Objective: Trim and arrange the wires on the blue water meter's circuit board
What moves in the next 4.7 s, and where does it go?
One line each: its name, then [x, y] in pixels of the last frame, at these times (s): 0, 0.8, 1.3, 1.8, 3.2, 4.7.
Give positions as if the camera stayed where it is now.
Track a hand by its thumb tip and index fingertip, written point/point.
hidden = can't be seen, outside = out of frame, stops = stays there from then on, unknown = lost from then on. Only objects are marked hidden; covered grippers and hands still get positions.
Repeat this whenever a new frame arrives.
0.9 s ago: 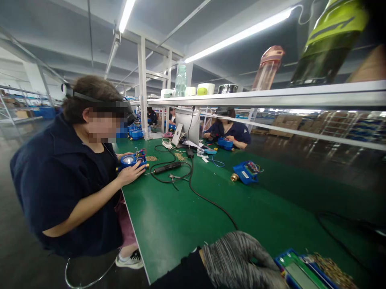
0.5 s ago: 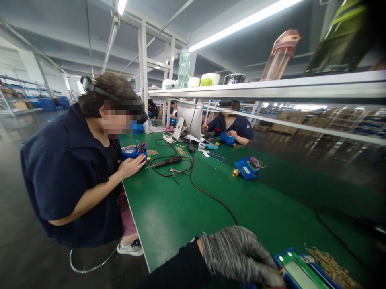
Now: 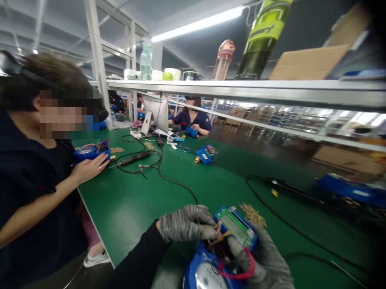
green LCD circuit board in blue meter cover: [235, 227] [243, 233] [243, 234] [240, 232] [235, 230] [231, 227]
left hand: [222, 239]/[221, 243] [222, 228]/[225, 232] [222, 232]/[219, 228] [222, 236]/[217, 228] [225, 229]/[229, 215] [226, 236]/[233, 218]
right hand: [232, 244]/[242, 226] [234, 244]/[251, 223] unknown

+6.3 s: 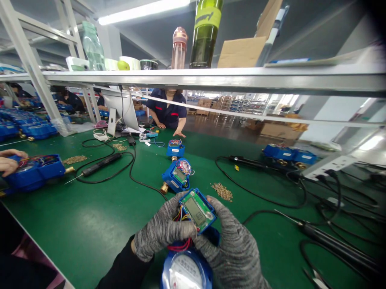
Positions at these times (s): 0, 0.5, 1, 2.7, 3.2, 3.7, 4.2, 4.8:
green LCD circuit board in blue meter cover: [197, 210] [198, 211] [198, 212] [195, 210] [189, 208] [190, 207] [190, 206] [189, 209]
red-handled wire cutters: [320, 282] [320, 282] [320, 282] [320, 282] [320, 282] [305, 270] [282, 251] [209, 217]
left hand: [197, 230]/[201, 199] [195, 235]/[198, 196] [194, 241]/[192, 190] [194, 220]/[187, 190] [186, 204]/[184, 188] [180, 199]/[187, 191] [180, 200]/[187, 189] [184, 202]/[190, 194]
right hand: [198, 228]/[212, 201] [195, 231]/[210, 203] [194, 233]/[208, 204] [245, 249]/[256, 219] outside unknown

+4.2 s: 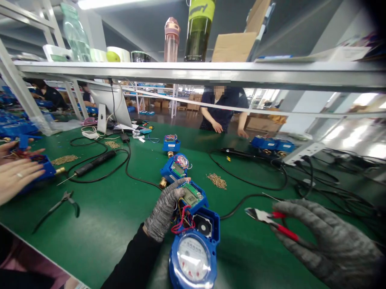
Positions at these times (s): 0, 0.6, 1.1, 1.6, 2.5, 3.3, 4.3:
red-handled wire cutters: [274, 222] [214, 201] [212, 203] [210, 203] [212, 208] [214, 208] [215, 209]
left hand: [183, 190]/[188, 180] [187, 192]/[192, 184] [187, 192]/[191, 184] [187, 191]/[193, 185] [189, 193]/[193, 185] stops
right hand: [271, 223]/[265, 203] [218, 185]/[210, 181] [215, 184]/[204, 180] [211, 184]/[205, 186] [212, 191]/[214, 192] [225, 201]/[213, 190] [224, 200]/[213, 192]

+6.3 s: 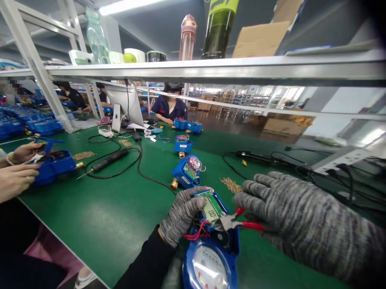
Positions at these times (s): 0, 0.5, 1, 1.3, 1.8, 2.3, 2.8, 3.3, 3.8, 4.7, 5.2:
red-handled wire cutters: [238, 220] [235, 221] [236, 224] [238, 224] [248, 226] [259, 229] [244, 227] [243, 225] [242, 227] [241, 229] [245, 233]

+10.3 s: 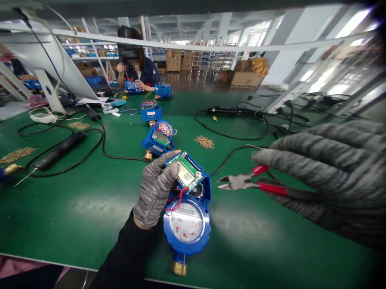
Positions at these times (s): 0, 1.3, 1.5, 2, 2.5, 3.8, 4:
red-handled wire cutters: [253, 181] [219, 185] stops
left hand: [181, 165]/[181, 154] [186, 168]/[184, 155] [187, 168]/[184, 155] [189, 168]/[186, 154] [184, 164]/[183, 152] [184, 167]/[184, 154] [184, 167]/[185, 155]
right hand: [271, 183]/[253, 157] [236, 171]/[222, 165] [235, 169]/[223, 164] [243, 173]/[223, 170] [255, 177]/[225, 171] [232, 171]/[221, 165] [224, 176]/[218, 162]

